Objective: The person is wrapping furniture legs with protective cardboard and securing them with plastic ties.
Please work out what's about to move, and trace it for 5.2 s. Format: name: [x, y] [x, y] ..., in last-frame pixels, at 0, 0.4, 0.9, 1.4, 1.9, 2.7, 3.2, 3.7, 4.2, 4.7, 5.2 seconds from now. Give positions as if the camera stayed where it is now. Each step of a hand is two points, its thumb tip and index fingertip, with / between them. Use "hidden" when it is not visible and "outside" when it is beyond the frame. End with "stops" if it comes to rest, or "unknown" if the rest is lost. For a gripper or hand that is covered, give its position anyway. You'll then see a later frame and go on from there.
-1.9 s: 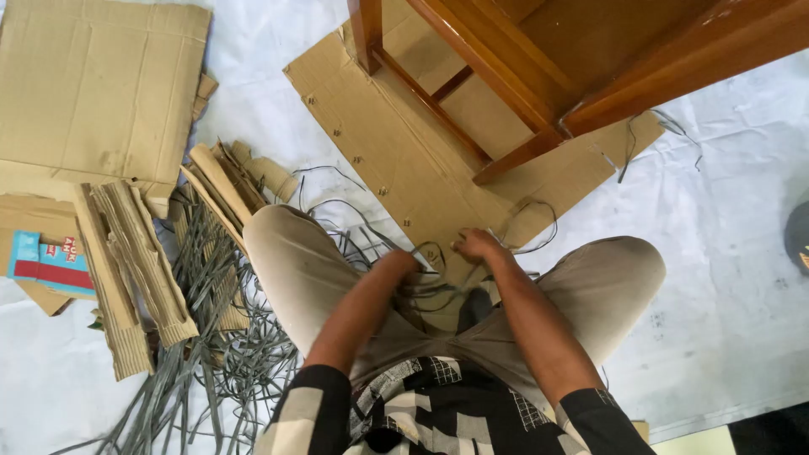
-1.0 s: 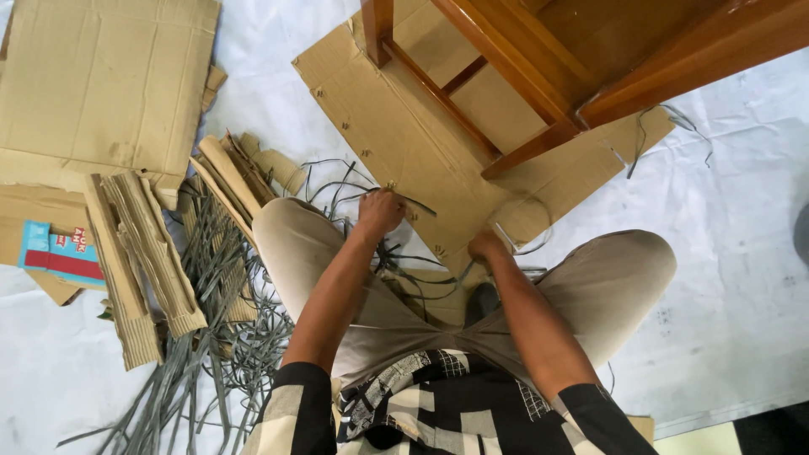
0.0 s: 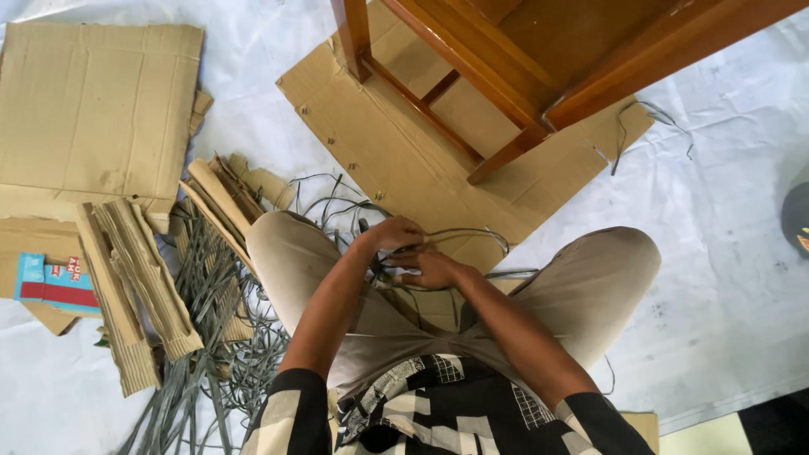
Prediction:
long grey plastic tie: [436, 235] [423, 237] [402, 241] [413, 223] [408, 224] [422, 235] [420, 259] [429, 267] [406, 261] [414, 281] [414, 281]
left hand: [423, 242]/[423, 241] [399, 233]/[408, 235] [381, 217]/[385, 216] [362, 204]/[367, 199] [378, 211]/[376, 182] [390, 216]/[395, 209] [383, 215]/[389, 208] [406, 227]/[409, 228] [371, 220]/[368, 218] [426, 227]/[428, 217] [445, 248]/[456, 236]
right hand: [393, 279]/[391, 269] [432, 234]/[442, 217] [416, 268]/[422, 273] [462, 254]/[468, 259] [419, 246]/[437, 262] [447, 254]/[455, 256] [458, 254]/[464, 256] [480, 287]/[484, 283] [417, 283]/[408, 267] [483, 225]/[482, 225] [525, 200]/[527, 200]

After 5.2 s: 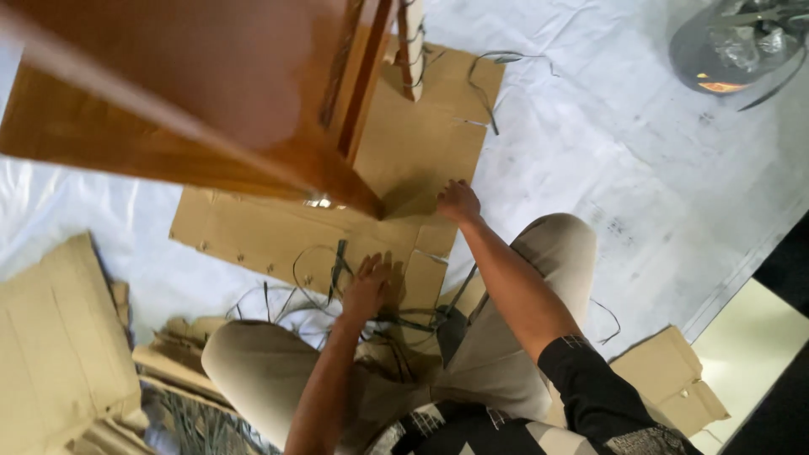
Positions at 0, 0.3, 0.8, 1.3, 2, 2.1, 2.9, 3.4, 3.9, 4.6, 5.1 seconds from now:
long grey plastic tie: [407, 322] [407, 322] [407, 322] [407, 322] [407, 322] [407, 322] [367, 291] [376, 287] [391, 296] [383, 304] [370, 308]
short grey plastic tie: [471, 76] [471, 76] [459, 63] [407, 97] [343, 248] [339, 251] hidden hidden hidden hidden hidden
left hand: [387, 284]/[390, 268] [396, 295]/[397, 271] [402, 292]/[394, 262] [402, 277]/[394, 257] [336, 270]/[339, 267] [328, 277]/[334, 273] [329, 326]/[330, 328] [334, 333]/[331, 327] [227, 430]/[231, 428] outside unknown
right hand: [432, 196]/[437, 192] [456, 152]/[474, 139] [469, 132]/[476, 114] [414, 165]/[429, 142] [354, 310]/[362, 308] [361, 312]/[370, 313] [354, 310]/[355, 305] [359, 304]/[369, 292] [364, 326]/[378, 318] [345, 324]/[361, 319] [318, 317]/[331, 316]

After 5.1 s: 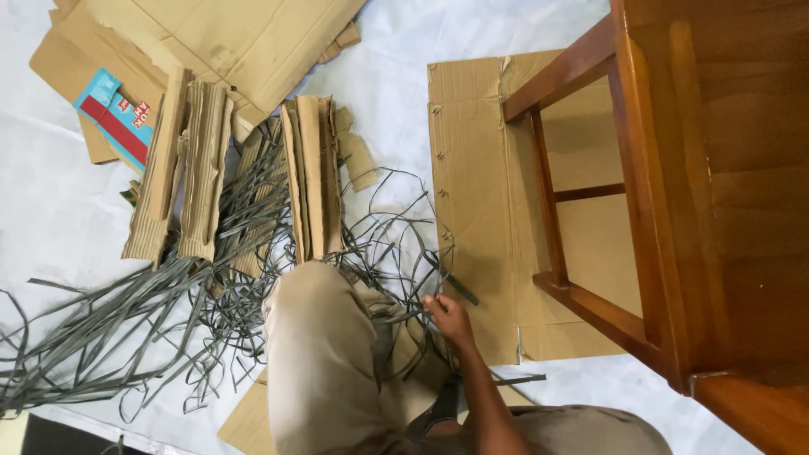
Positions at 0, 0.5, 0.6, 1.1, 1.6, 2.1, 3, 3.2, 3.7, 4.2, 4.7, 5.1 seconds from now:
folded brown cardboard strip: [312, 174] [312, 174] [312, 174] [312, 174] [324, 159] [341, 150] [564, 293] [584, 281] [583, 272] [584, 276] [571, 294] [598, 294]
long grey plastic tie: [427, 298] [437, 305] [433, 308] [445, 317] [441, 346] [449, 378] [540, 415] [548, 388] [545, 369] [524, 317] [464, 329] [499, 338]
right hand: [426, 299]/[428, 305] [433, 309]/[430, 313] [433, 308]/[435, 312] [444, 325]/[445, 334] [436, 351]/[439, 361] [451, 369]/[449, 374] [572, 403]/[604, 378] [584, 370]/[618, 355] [611, 339]/[649, 325] [551, 334]/[561, 316] [472, 345]/[489, 318] [404, 376]/[405, 361]

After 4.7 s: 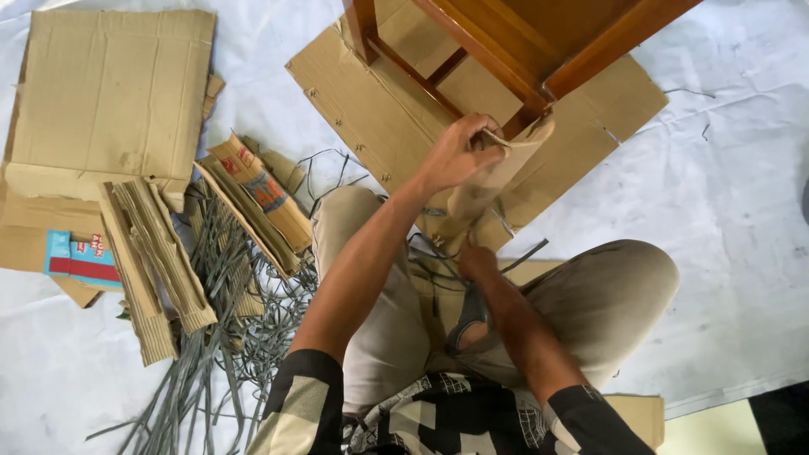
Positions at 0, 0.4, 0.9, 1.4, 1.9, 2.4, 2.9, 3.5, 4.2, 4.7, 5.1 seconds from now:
folded brown cardboard strip: [496, 171] [514, 162] [519, 152] [527, 147] [528, 145] [531, 143] [532, 141] [534, 139] [530, 139] [520, 140] [519, 143]
long grey plastic tie: [453, 257] [471, 237] [501, 205] [550, 203] [546, 188] [538, 192] [536, 194] [536, 191] [542, 195] [495, 162] [505, 160]
left hand: [503, 155]/[501, 141] [505, 165]/[506, 149] [506, 153]/[505, 132] [507, 150]/[510, 115] [503, 153]/[506, 105] [518, 155]/[504, 98] [520, 154]/[509, 96] [519, 149]/[514, 113] [507, 147]/[505, 117] [506, 160]/[509, 160] [503, 162]/[513, 158]
right hand: [466, 263]/[466, 237] [435, 322]/[430, 314] [497, 223]/[502, 222] [512, 156]/[545, 126] [518, 152]/[534, 123] [518, 154]/[540, 114] [514, 151]/[534, 113] [516, 147]/[535, 105] [515, 140]/[537, 112] [500, 124]/[537, 118] [508, 142]/[540, 130]

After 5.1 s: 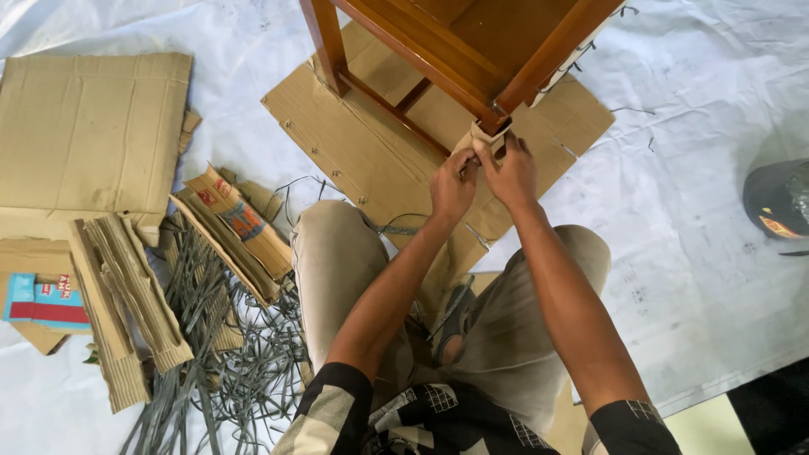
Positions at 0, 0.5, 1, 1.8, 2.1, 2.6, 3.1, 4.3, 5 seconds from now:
long grey plastic tie: [473, 162] [485, 155] [488, 155] [473, 172] [474, 169] [475, 169] [475, 174] [472, 156] [474, 147]
left hand: [471, 163]/[480, 159] [476, 160]/[485, 154] [485, 156]/[487, 148] [475, 162]/[471, 171] [479, 166]/[478, 162] [480, 176]/[477, 165] [473, 178]/[477, 168] [466, 148]/[468, 150] [475, 154]/[478, 154]
right hand: [473, 145]/[502, 134] [496, 154]/[495, 140] [496, 164]/[489, 145] [477, 199]/[470, 186] [474, 202]/[466, 198] [484, 161]/[487, 158] [476, 154]/[480, 151] [479, 163]/[477, 160] [486, 161]/[483, 158]

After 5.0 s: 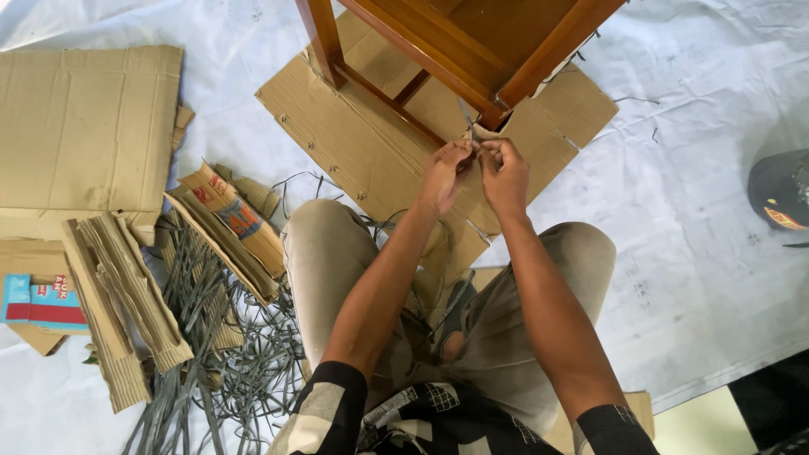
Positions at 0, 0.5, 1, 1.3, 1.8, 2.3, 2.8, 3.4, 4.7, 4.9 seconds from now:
left hand: [473, 146]/[476, 145] [466, 154]/[465, 148] [468, 154]/[459, 158] [479, 159]/[474, 160] [460, 133]/[468, 140] [451, 122]/[460, 127] [461, 157]/[468, 161] [453, 161]/[459, 153] [475, 143]/[474, 145] [477, 141]/[476, 148]
right hand: [483, 152]/[481, 149] [482, 151]/[477, 145] [489, 141]/[491, 139] [488, 139]/[489, 137] [495, 141]/[492, 138] [494, 144]/[489, 140] [499, 136]/[499, 134] [489, 145]/[485, 145] [481, 155]/[475, 156] [483, 149]/[485, 148]

